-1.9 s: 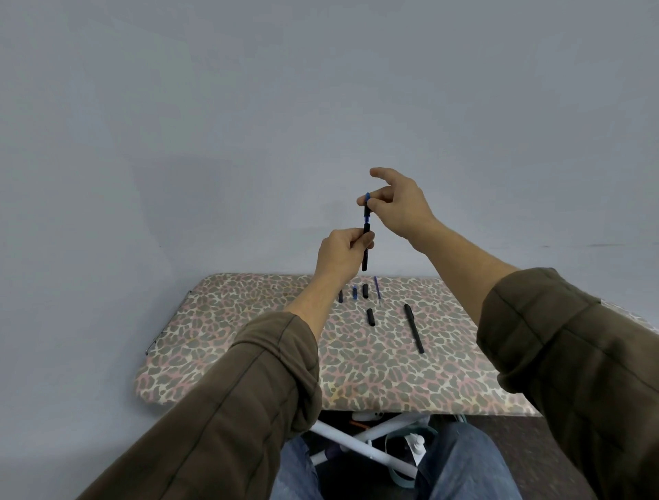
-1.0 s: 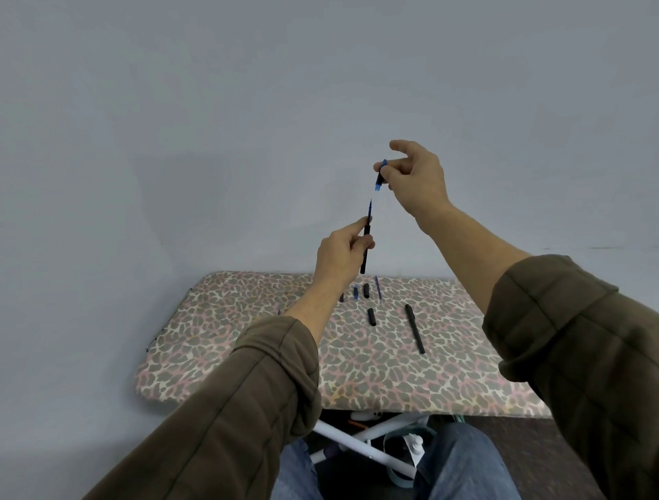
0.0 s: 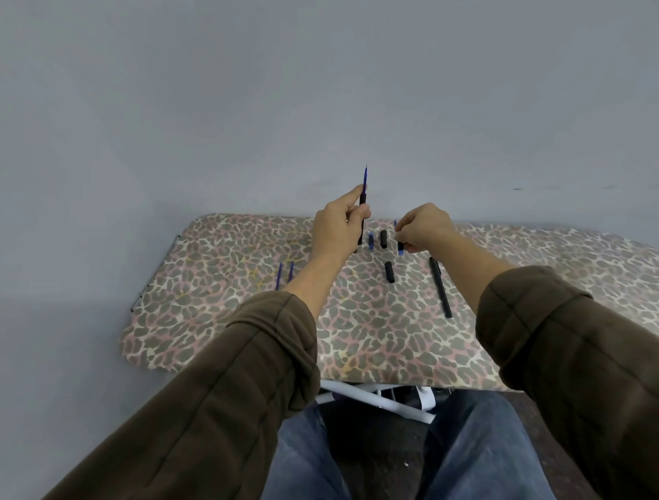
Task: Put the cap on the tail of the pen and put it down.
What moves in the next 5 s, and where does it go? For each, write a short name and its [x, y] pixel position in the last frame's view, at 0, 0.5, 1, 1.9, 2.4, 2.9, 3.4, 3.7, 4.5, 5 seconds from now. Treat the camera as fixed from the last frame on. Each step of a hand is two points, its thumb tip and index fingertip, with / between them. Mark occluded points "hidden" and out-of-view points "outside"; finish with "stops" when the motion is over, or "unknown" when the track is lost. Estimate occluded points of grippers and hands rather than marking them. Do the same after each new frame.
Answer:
black pen barrel: [361, 220] [345, 225] [340, 229] [370, 216] [387, 217] [361, 231] [350, 258] [348, 266] [351, 270] [354, 271]
black and blue pen grip section: [401, 244] [373, 266] stops
blue ink refill: [364, 181] [348, 191] [342, 195] [376, 171] [417, 130] [428, 194] [413, 256] [409, 270] stops
left hand: [361, 205]/[363, 184] [346, 214]/[345, 194] [340, 216]/[339, 197] [371, 195]/[374, 173] [387, 199]/[391, 201] [362, 213]/[359, 221] [356, 242]/[345, 254] [353, 254]/[341, 259] [354, 257]/[342, 263] [355, 262]/[342, 264]
right hand: [400, 237]/[398, 236] [371, 259]/[383, 253] [364, 267]/[379, 257] [377, 176]/[378, 177] [439, 110]/[428, 111] [434, 177]/[437, 177] [417, 244]/[425, 242] [415, 256]/[421, 254] [405, 269]/[415, 267] [412, 272]/[416, 270]

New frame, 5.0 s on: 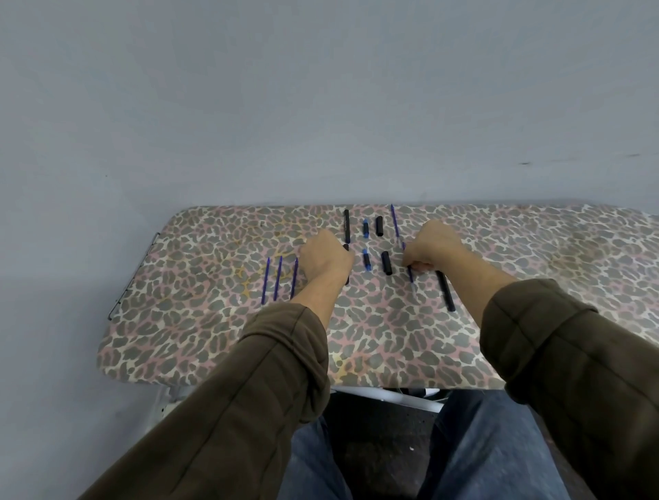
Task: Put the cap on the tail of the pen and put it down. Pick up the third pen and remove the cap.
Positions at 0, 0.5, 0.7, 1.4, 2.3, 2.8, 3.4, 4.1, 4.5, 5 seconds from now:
black pen barrel: [446, 290] [446, 290] [446, 290] [447, 292] [424, 200] [430, 210] [413, 199] [397, 209] [399, 209] [364, 209]
black pen cap: [438, 262] [438, 262] [438, 262] [439, 261] [431, 124] [455, 133] [442, 116] [429, 128] [452, 76] [416, 207]
black and blue pen grip section: hidden hidden hidden hidden hidden hidden hidden hidden [416, 151] [369, 167]
left hand: [348, 253]/[335, 256] [351, 248]/[337, 258] [353, 238]/[338, 255] [370, 229]/[361, 252] [424, 155]/[424, 178] [442, 160]/[436, 191] [425, 149]/[428, 175] [414, 169]/[419, 183] [406, 173]/[406, 194] [372, 185]/[374, 206]
right hand: [411, 262]/[416, 260] [430, 245]/[437, 248] [432, 261]/[441, 259] [442, 285]/[454, 275] [424, 185]/[434, 194] [437, 137]/[457, 156] [427, 113]/[438, 136] [415, 122]/[420, 148] [430, 82]/[428, 109] [403, 202]/[419, 212]

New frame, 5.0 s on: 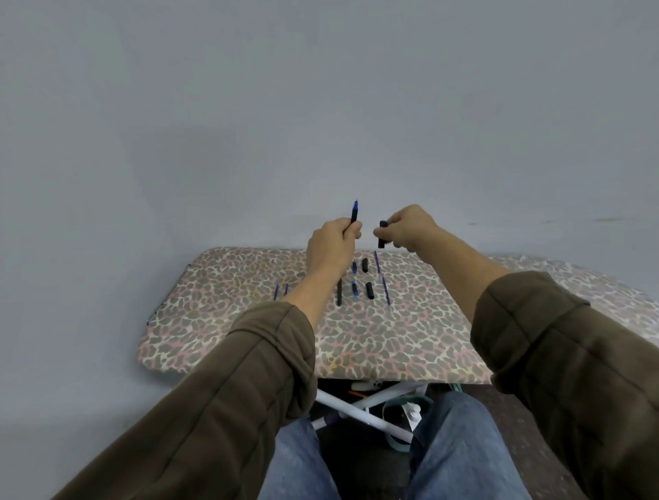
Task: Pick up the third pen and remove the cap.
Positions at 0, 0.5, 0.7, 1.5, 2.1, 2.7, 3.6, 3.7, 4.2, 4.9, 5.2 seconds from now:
black pen barrel: [350, 237] [350, 259] [350, 265] [348, 272] [367, 250] [359, 229] [365, 241] stops
black pen cap: [382, 234] [381, 316] [377, 325] stops
black and blue pen grip section: [354, 212] [352, 235] [351, 239] [353, 248] [367, 217] [366, 202] stops
left hand: [356, 223]/[357, 238] [353, 244]/[353, 261] [354, 248]/[353, 264] [355, 256]/[352, 274] [370, 223]/[370, 244] [372, 217]/[368, 237] [370, 225]/[375, 230] stops
right hand: [376, 235]/[387, 242] [379, 310]/[388, 310] [377, 318]/[384, 318] [370, 311]/[381, 309] [362, 213]/[371, 217] [365, 198]/[373, 208] [370, 205]/[374, 178] [367, 204]/[374, 177] [366, 202]/[375, 177] stops

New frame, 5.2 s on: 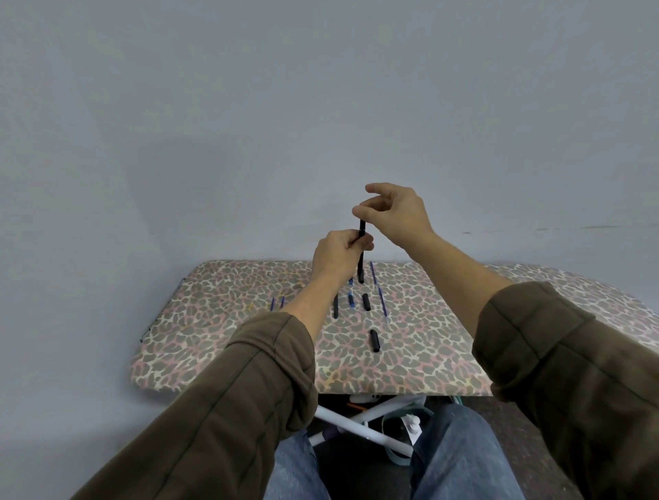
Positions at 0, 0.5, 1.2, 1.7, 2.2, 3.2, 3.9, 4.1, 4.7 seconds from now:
right hand: [360, 209]/[367, 190] [360, 206]/[367, 183] [366, 200]/[369, 180] [362, 202]/[366, 184] [362, 206]/[365, 186] [364, 207]/[372, 175] [359, 201]/[374, 168] [367, 200]/[373, 168] [367, 204]/[370, 172]

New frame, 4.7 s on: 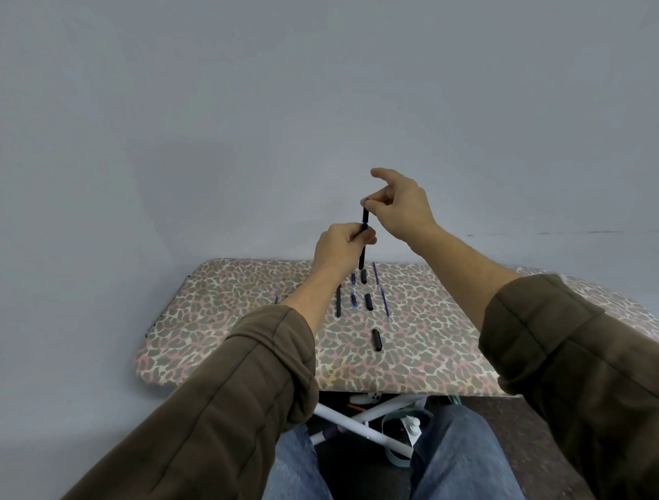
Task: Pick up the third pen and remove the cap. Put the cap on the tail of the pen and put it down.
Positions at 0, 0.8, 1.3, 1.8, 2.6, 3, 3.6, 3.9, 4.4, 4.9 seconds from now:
black pen barrel: [362, 247] [364, 250] [361, 256] [349, 259] [332, 274] [329, 279] [332, 281] [336, 278] [356, 270] [338, 289]
black and blue pen grip section: [366, 210] [366, 213] [369, 203] [370, 195] [357, 331] [355, 338] stops
blue ink refill: hidden hidden [366, 225] [350, 223] [333, 243] [329, 248] [333, 249] [339, 247] [362, 228] [398, 254]
left hand: [368, 229]/[374, 237] [369, 231]/[375, 240] [367, 239]/[372, 248] [356, 242]/[351, 226] [337, 259]/[335, 247] [334, 263]/[332, 252] [338, 265]/[335, 253] [345, 261]/[345, 250] [367, 253]/[359, 251] [347, 273]/[335, 288]
right hand: [372, 204]/[375, 173] [367, 202]/[372, 175] [372, 186]/[373, 163] [376, 181]/[381, 160] [356, 319]/[362, 317] [351, 329]/[358, 322] [353, 308]/[363, 308] [351, 246]/[349, 250] [368, 225]/[364, 228] [403, 245]/[402, 249]

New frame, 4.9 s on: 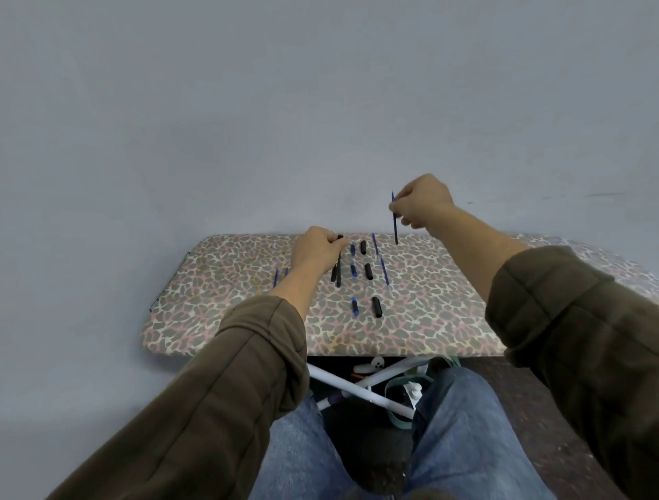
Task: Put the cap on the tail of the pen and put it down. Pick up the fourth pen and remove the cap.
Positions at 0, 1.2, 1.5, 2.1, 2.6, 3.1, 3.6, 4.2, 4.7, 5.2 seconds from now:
black pen barrel: [337, 258] [340, 308] stops
blue ink refill: [395, 220] [393, 306] [393, 308] [394, 307] [390, 305] [390, 305] [390, 305] [390, 305] hidden hidden
black pen barrel: hidden [338, 247] [338, 247] [338, 247] [338, 247] [338, 247] [338, 247] [336, 245] [301, 219] [276, 213]
left hand: [345, 241]/[334, 257] [349, 292]/[331, 295] [348, 293]/[331, 295] [347, 293]/[330, 296] [341, 274]/[324, 288] [311, 247]/[310, 258] [303, 238]/[302, 245] [300, 238]/[301, 248] [298, 211]/[300, 224] [275, 201]/[276, 205]
right hand: [401, 211]/[400, 215] [391, 301]/[397, 300] [389, 302]/[397, 300] [391, 303]/[399, 300] [398, 276]/[406, 280] [385, 242]/[383, 249] [353, 238]/[353, 243] [340, 241]/[342, 239] [303, 219]/[305, 229] [281, 220]/[284, 227]

